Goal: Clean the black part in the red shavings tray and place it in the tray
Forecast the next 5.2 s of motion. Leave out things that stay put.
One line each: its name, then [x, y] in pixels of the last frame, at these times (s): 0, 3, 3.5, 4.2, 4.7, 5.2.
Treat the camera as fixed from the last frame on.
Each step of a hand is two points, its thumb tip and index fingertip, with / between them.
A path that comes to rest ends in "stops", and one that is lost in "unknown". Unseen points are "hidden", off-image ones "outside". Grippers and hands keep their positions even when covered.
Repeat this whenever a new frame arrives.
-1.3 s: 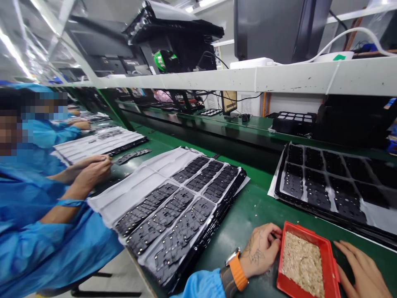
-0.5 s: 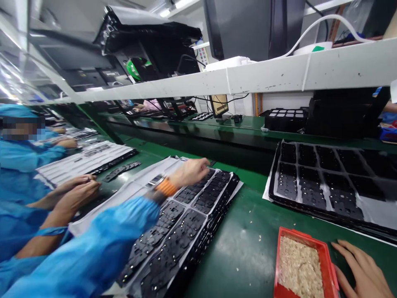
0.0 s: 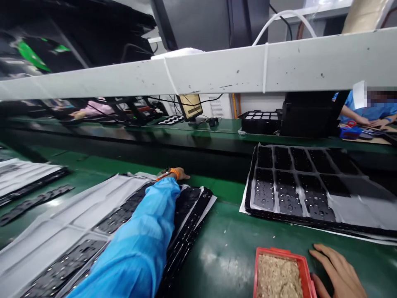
small flat black plastic part: hidden [275, 238] [274, 237] [249, 259] [249, 273] [253, 278]
right hand: [319, 272]/[311, 254] [322, 282]/[314, 263] [326, 288]/[311, 260] outside/[261, 276] outside outside

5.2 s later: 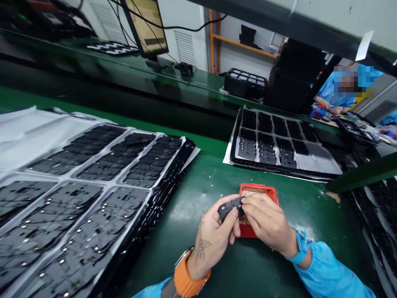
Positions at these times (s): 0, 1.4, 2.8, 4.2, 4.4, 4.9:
small flat black plastic part: [230, 208] [231, 203] [239, 202] [240, 206] [246, 205] [243, 203]
left hand: [239, 206]/[237, 198] [238, 202]/[235, 196] [248, 203]/[244, 193] [246, 211]/[244, 199] [244, 206]/[241, 197] [241, 206]/[238, 196]
right hand: [248, 211]/[241, 209] [257, 205]/[254, 208] [252, 214]/[244, 210] [248, 217]/[241, 220] [262, 203]/[259, 200] [253, 202]/[248, 198]

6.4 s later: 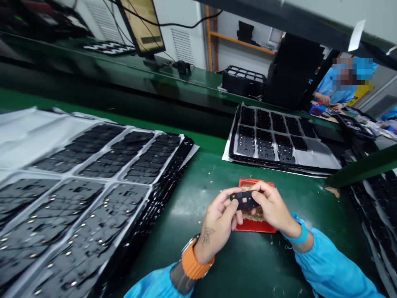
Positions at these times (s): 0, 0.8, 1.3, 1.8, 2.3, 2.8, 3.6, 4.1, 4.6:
small flat black plastic part: [244, 200] [241, 210] [238, 197] [243, 203] [247, 207] [252, 214] [242, 204] [242, 202] [306, 152]
left hand: [239, 198]/[240, 192] [234, 196]/[236, 205] [237, 200]/[232, 187] [241, 208]/[243, 191] [245, 212]/[248, 198] [250, 218]/[251, 202] [242, 206]/[241, 191] [243, 208]/[234, 189] [244, 205]/[237, 185]
right hand: [251, 194]/[252, 199] [247, 207]/[251, 211] [252, 205]/[244, 207] [257, 212]/[261, 214] [257, 204]/[257, 210] [258, 210]/[265, 213] [257, 213]/[259, 216] [251, 214]/[253, 211] [315, 149]/[310, 147]

